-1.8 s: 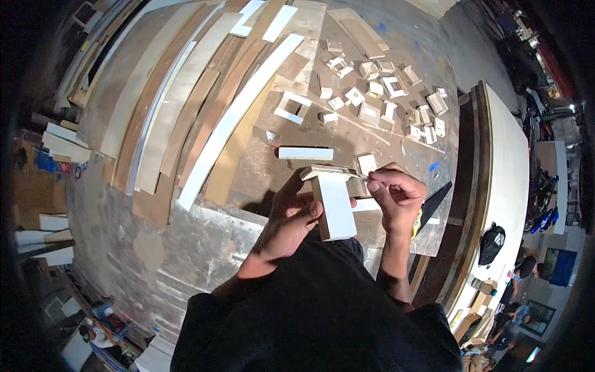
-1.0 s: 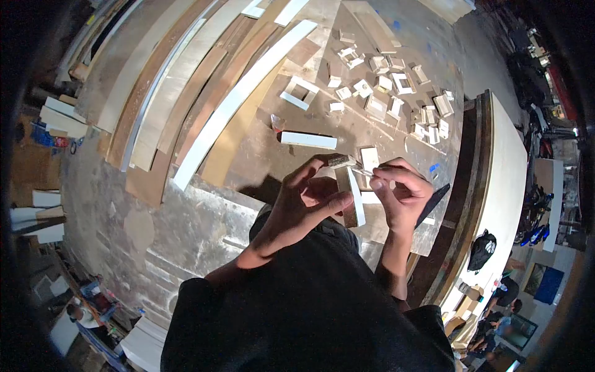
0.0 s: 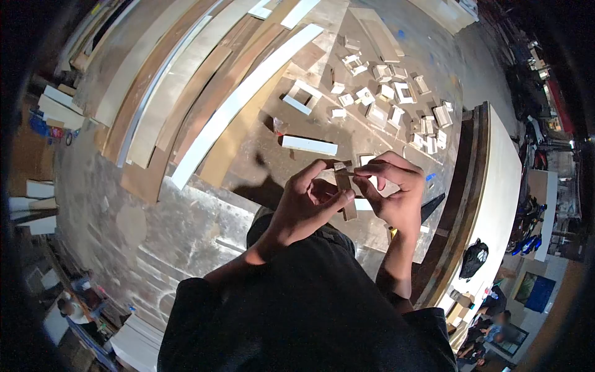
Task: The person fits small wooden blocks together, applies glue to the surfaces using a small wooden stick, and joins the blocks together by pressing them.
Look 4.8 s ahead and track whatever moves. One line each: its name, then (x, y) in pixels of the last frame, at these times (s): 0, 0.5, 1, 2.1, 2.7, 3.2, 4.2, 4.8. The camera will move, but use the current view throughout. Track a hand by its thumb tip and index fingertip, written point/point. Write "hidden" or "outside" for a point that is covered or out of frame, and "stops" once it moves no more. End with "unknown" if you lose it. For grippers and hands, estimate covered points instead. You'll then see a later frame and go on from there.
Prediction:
T-shaped white-faced plywood block assembly: (345, 189) (345, 190) (333, 198) (362, 207) (366, 210) (367, 207) stops
small wooden glue stick: (351, 174) (384, 183) (392, 200) (402, 191) (387, 189) (388, 186) stops
left hand: (349, 195)/(341, 172) (336, 189)/(344, 161) (291, 177)/(354, 182) (337, 211)/(365, 176) (351, 215)/(365, 171) (354, 215)/(363, 167) (360, 212)/(365, 165) (360, 216)/(365, 164)
right hand: (364, 181)/(368, 176) (393, 187)/(398, 180) (395, 213)/(409, 201) (406, 205)/(414, 193) (395, 199)/(402, 190) (395, 196)/(401, 187) stops

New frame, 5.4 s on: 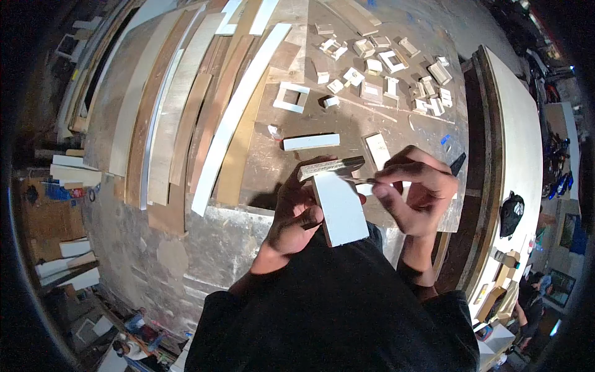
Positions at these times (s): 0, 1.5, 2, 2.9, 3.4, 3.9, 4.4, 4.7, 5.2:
T-shaped white-faced plywood block assembly: (338, 201) (344, 211) (337, 200) (381, 200) (441, 211) (441, 212) (424, 214) (423, 212) (413, 208)
small wooden glue stick: (362, 180) (363, 186) (395, 179) (422, 187) (464, 191) (448, 196) (435, 198) (444, 201) (424, 179)
left hand: (320, 215)/(333, 160) (325, 220)/(337, 171) (303, 204)/(338, 172) (346, 210)/(380, 179) (441, 225)/(425, 172) (440, 222)/(428, 179) (423, 223)/(409, 185) (424, 220)/(409, 183) (414, 216)/(400, 181)
right hand: (374, 184)/(380, 172) (377, 192)/(380, 180) (403, 183)/(409, 178) (428, 196)/(437, 190) (468, 193)/(473, 189) (454, 195)/(459, 189) (440, 201)/(447, 192) (446, 207)/(455, 197) (425, 186)/(428, 178)

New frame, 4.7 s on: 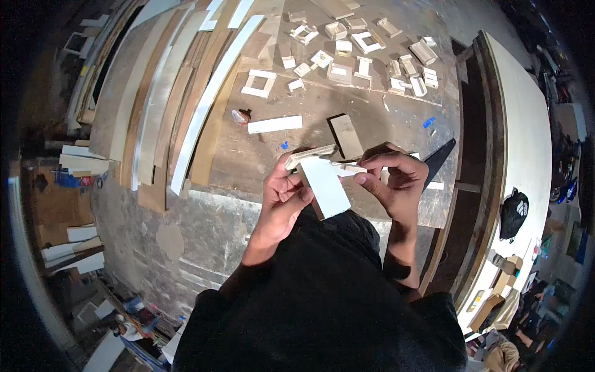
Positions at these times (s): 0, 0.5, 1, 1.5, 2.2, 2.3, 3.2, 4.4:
T-shaped white-faced plywood block assembly: (322, 181) (310, 176) (277, 168) (247, 159) (221, 132) (218, 127) (200, 121) (200, 125)
small wooden glue stick: (349, 167) (359, 152) (325, 145) (319, 144) (328, 145) (324, 143) (320, 148) (327, 154)
left hand: (313, 189)/(307, 147) (299, 183)/(298, 146) (268, 175)/(263, 147) (235, 164)/(234, 146) (209, 135)/(218, 120) (207, 128)/(216, 115) (188, 122)/(202, 112) (190, 127)/(200, 115)
right hand: (356, 176)/(364, 162) (362, 160)/(366, 151) (331, 147)/(331, 143) (327, 141)/(328, 140) (321, 139)/(330, 141) (319, 138)/(327, 140) (319, 144)/(321, 148) (324, 153)/(331, 155)

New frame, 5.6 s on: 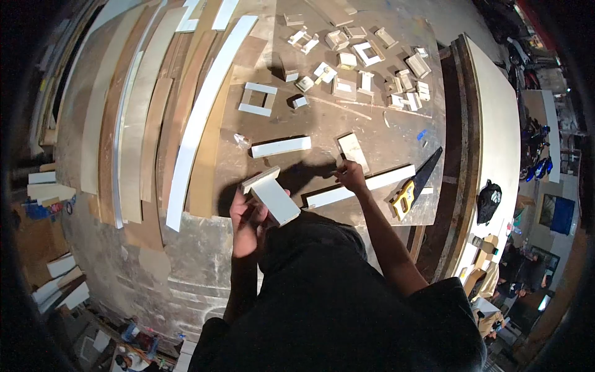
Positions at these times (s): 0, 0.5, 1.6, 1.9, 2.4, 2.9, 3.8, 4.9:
T-shaped white-faced plywood block assembly: (271, 195) (291, 198) (385, 176) (386, 183) (369, 187) (363, 188) (353, 190) (380, 190)
small wooden glue stick: (335, 172) (329, 159) stops
long thin wooden strip: (381, 107) (381, 107) (374, 115) (370, 118) (362, 118) (363, 118) (359, 114) (355, 119)
left hand: (265, 206)/(260, 174) (288, 209)/(273, 185) (392, 183)/(365, 161) (391, 188)/(370, 166) (372, 194)/(351, 171) (365, 194)/(346, 173) (349, 196)/(334, 172) (378, 204)/(362, 159)
right hand: (336, 171)/(340, 173) (378, 112)/(380, 111) (430, 131)/(429, 128) (422, 137)/(420, 136) (416, 144)/(414, 144) (414, 146)/(413, 146) (412, 147)/(411, 151) (405, 158)/(408, 163)

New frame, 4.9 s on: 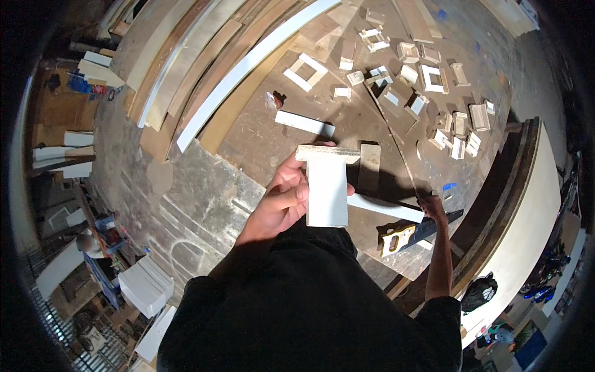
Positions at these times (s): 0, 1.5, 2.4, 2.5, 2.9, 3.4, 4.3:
T-shaped white-faced plywood block assembly: (326, 184) (343, 218) (275, 215) (265, 210) (244, 193) (243, 195) (259, 208)
short wooden sliver: hidden (409, 209) (298, 210) (290, 205) (266, 179) (258, 175) (270, 184)
left hand: (308, 193)/(330, 145) (332, 227)/(345, 177) (258, 222)/(289, 168) (249, 218)/(283, 164) (227, 196)/(263, 148) (230, 199)/(264, 155) (247, 213)/(279, 168)
right hand: (419, 198)/(421, 206) (420, 204)/(416, 200) (303, 219)/(309, 212) (293, 213)/(300, 204) (268, 195)/(275, 183) (271, 193)/(265, 180) (284, 201)/(278, 189)

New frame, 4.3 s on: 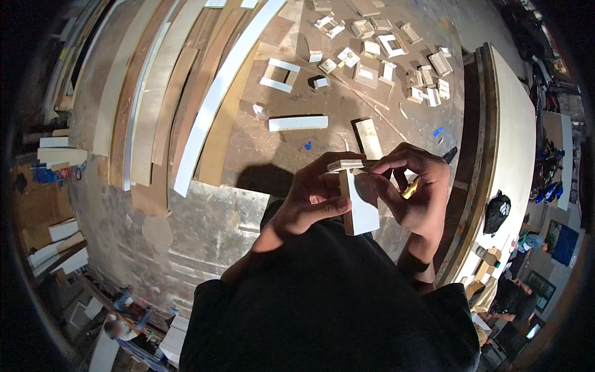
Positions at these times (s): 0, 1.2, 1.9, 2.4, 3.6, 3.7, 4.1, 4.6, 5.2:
T-shaped white-faced plywood block assembly: (357, 196) (360, 204) (361, 206) (361, 206) (359, 215) (358, 217) (355, 217) (335, 200) (329, 201)
short wooden sliver: (362, 170) (362, 176) (363, 177) (362, 178) (360, 189) (359, 190) (357, 191) hidden hidden
left hand: (351, 204)/(356, 156) (354, 211)/(360, 164) (356, 213)/(360, 164) (357, 212)/(362, 164) (355, 222)/(360, 173) (354, 224)/(361, 173) (351, 226)/(356, 176) (346, 226)/(336, 167) (343, 230)/(331, 171)
right hand: (376, 180)/(376, 169) (382, 185)/(378, 167) (377, 185)/(375, 168) (372, 184)/(373, 168) (372, 192)/(372, 178) (372, 193)/(372, 179) (370, 192)/(373, 177) (344, 210)/(362, 189) (335, 208)/(353, 195)

